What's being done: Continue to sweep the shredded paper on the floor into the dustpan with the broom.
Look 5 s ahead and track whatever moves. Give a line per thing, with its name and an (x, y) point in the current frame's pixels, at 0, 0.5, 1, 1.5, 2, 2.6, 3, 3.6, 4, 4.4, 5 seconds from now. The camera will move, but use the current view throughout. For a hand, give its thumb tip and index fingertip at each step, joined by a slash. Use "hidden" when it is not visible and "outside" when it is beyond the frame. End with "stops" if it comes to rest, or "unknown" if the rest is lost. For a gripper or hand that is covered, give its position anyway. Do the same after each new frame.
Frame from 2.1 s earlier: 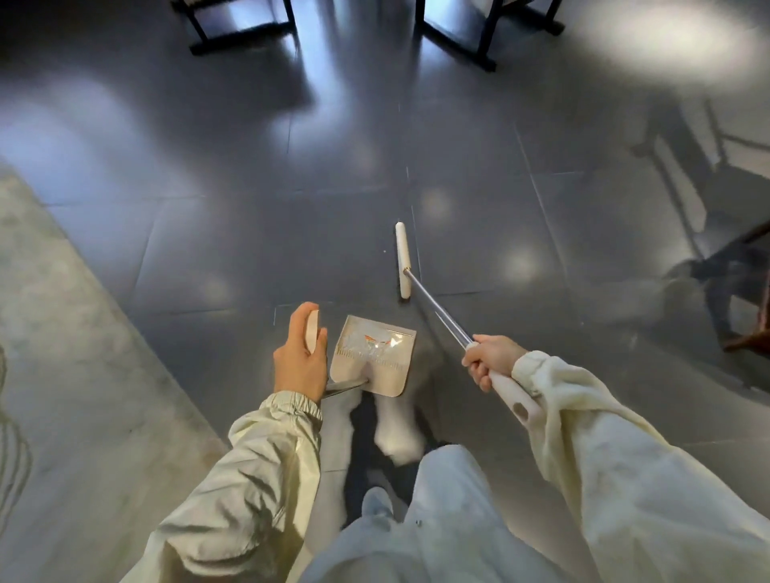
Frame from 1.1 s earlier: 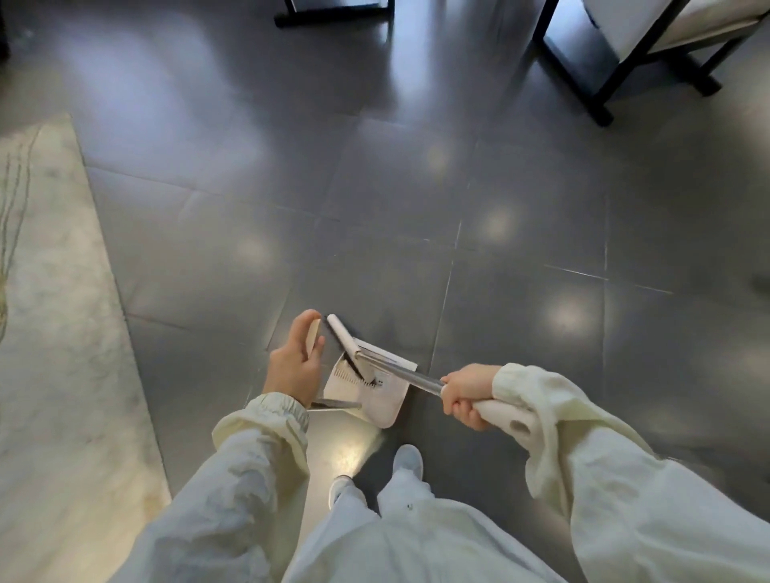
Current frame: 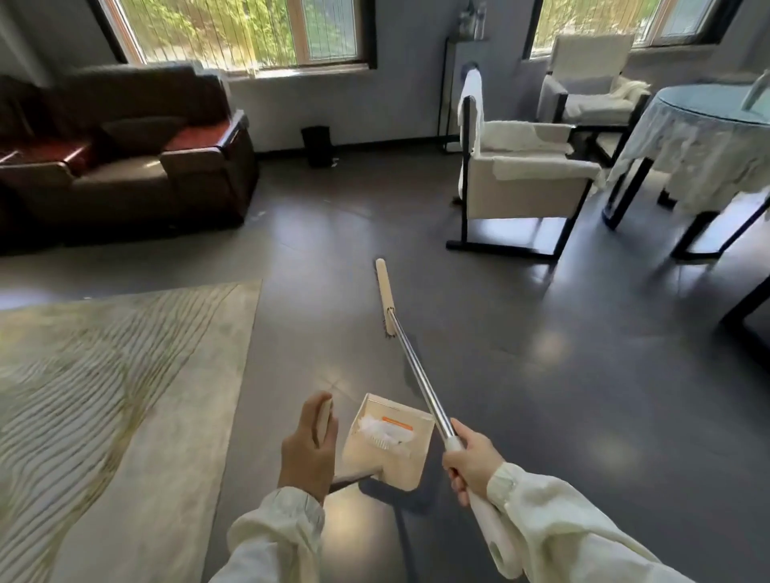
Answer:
long-handled broom: (421, 379) (350, 208) (288, 167) (270, 140) (260, 125) (258, 127) (251, 135) (232, 126) (190, 128) (126, 143) (62, 168)
long-handled beige dustpan: (387, 444) (314, 241) (256, 173) (241, 142) (235, 128) (237, 127) (237, 126) (226, 129) (183, 136) (131, 152) (79, 161)
clump of white shredded paper: (384, 433) (310, 236) (253, 171) (238, 141) (234, 126) (236, 126) (235, 125) (193, 135) (161, 143) (126, 152) (73, 162)
left hand: (334, 419)/(335, 401) (276, 237)/(274, 217) (233, 172)/(231, 157) (221, 138)/(220, 133) (217, 124)/(216, 120) (219, 127)/(218, 122) (220, 126)/(219, 120) (206, 130)/(203, 128) (167, 139)/(159, 134) (118, 153)/(108, 154) (63, 165)/(55, 167)
right hand: (454, 465)/(433, 426) (370, 239)/(367, 228) (305, 183)/(301, 182) (283, 148)/(282, 152) (269, 129)/(272, 132) (266, 127)/(268, 132) (259, 133)/(256, 140) (243, 127)/(241, 127) (203, 129)/(198, 128) (143, 139)/(137, 146) (79, 161)/(75, 168)

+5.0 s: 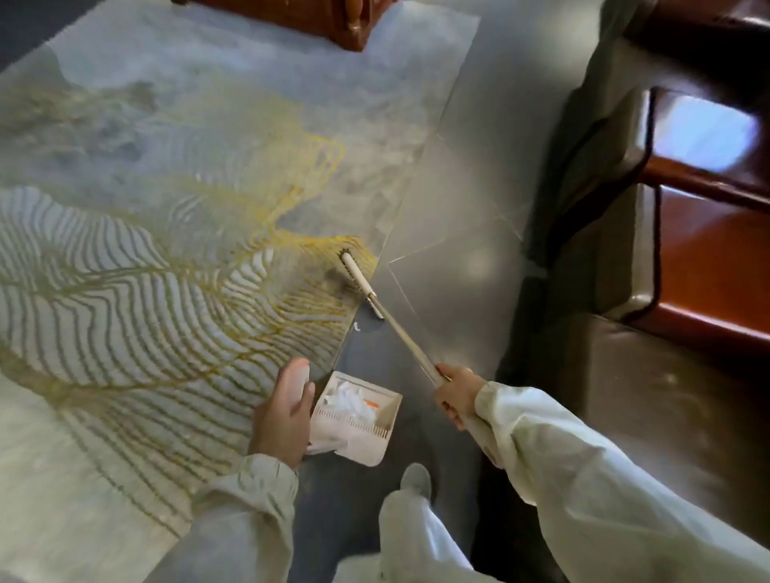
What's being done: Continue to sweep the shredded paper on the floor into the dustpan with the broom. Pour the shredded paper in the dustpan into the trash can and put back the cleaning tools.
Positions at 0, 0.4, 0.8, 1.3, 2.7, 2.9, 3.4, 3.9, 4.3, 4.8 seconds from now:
long-handled broom: (415, 351) (410, 362) (462, 431) (439, 578) hidden hidden hidden hidden hidden hidden
long-handled beige dustpan: (355, 421) (377, 390) (373, 428) (319, 504) hidden hidden hidden hidden hidden hidden
clump of white shredded paper: (349, 404) (371, 375) (364, 410) (305, 491) hidden hidden hidden hidden hidden hidden
left hand: (307, 385)/(305, 362) (310, 368)/(305, 348) (319, 382)/(312, 359) (270, 473)/(278, 434) unknown
right hand: (441, 396)/(429, 377) (461, 406)/(435, 384) (527, 472)/(485, 432) outside unknown

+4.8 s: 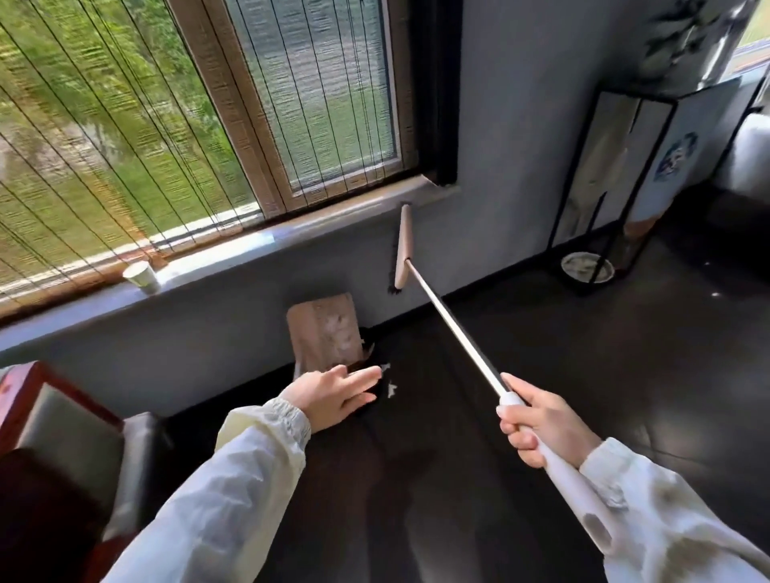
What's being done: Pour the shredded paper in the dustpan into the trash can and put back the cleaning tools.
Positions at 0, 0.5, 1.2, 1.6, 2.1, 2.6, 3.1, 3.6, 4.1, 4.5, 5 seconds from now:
long-handled broom: (462, 338) (478, 312) (460, 334) (458, 356) (456, 354) (473, 361) (480, 370) (468, 367) (467, 382) (454, 351) (453, 292)
long-handled beige dustpan: (325, 333) (340, 338) (312, 307) (331, 339) (312, 327) (340, 320) (341, 354) (335, 363) (406, 506) (416, 430) (431, 344)
clump of white shredded paper: (339, 333) (360, 347) (329, 323) (353, 354) (324, 352) (352, 355) (366, 373) (339, 362) stops
left hand: (372, 393)/(381, 368) (381, 402)/(365, 392) (361, 400)/(325, 385) (387, 442)/(354, 416) (373, 456)/(340, 428) (379, 410)/(345, 378) (392, 457)/(359, 426) (328, 371)/(274, 388) (332, 442)/(319, 396) (370, 399)/(353, 369) (397, 357)/(382, 327)
right hand: (493, 416)/(492, 372) (505, 381)/(508, 341) (487, 402)/(488, 361) (487, 428)/(487, 385) (485, 429)/(483, 384) (501, 433)/(501, 392) (511, 439)/(509, 399) (500, 430)/(495, 391) (504, 433)/(495, 401) (485, 379)/(479, 363) (475, 298)/(468, 298)

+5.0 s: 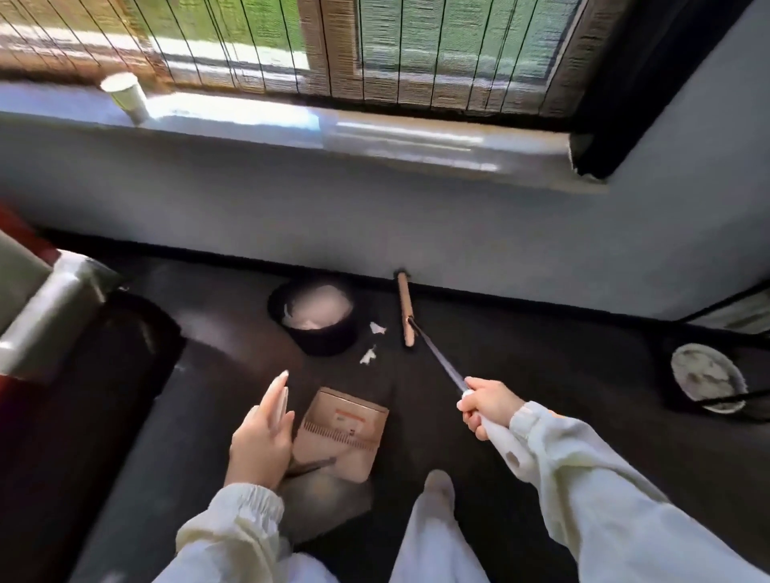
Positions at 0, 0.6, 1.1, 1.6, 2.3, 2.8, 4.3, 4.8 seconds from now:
long-handled broom: (445, 364) (433, 368) (410, 455) (410, 477) (302, 550) outside outside outside
long-handled beige dustpan: (340, 434) (359, 391) (327, 451) (321, 478) outside outside (87, 388) (157, 383)
small white paper scrap: (377, 328) (373, 355) hidden hidden hidden hidden hidden hidden
left hand: (288, 417)/(286, 371) (290, 393)/(288, 355) (294, 401)/(292, 364) (293, 423)/(286, 397) (151, 558)/(138, 557) outside outside outside
right hand: (462, 403)/(463, 382) (457, 390)/(449, 368) (450, 482)/(435, 450) (413, 533)/(422, 490) outside outside outside outside

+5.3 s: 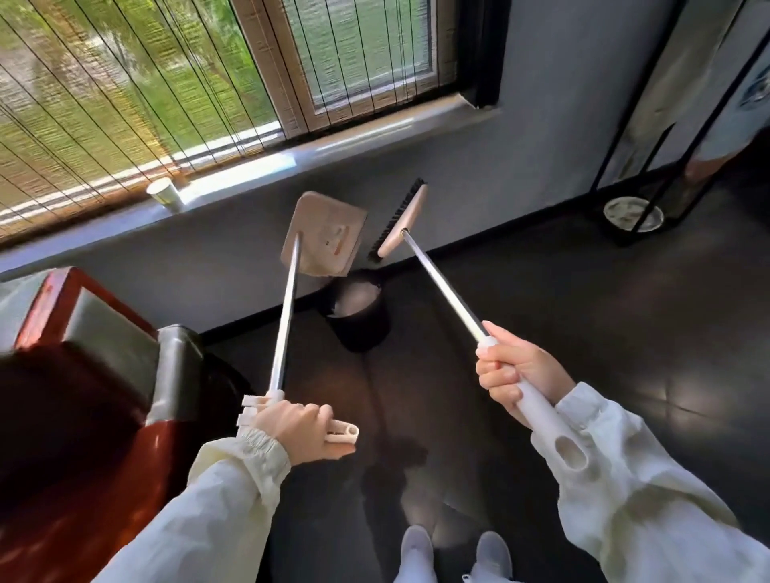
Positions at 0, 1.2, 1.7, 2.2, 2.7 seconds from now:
long-handled broom: (450, 293) (503, 162) (463, 133) (412, 146) (392, 164)
long-handled beige dustpan: (322, 236) (388, 234) (408, 207) (391, 189) (376, 186)
left hand: (356, 435)/(316, 424) (380, 135)/(378, 115) (404, 141)/(408, 136) (389, 145)/(394, 143) (386, 152)/(391, 149)
right hand: (474, 351)/(469, 322) (485, 111)/(488, 32) (462, 101)/(447, 49) (407, 127)/(392, 98) (391, 152)/(377, 123)

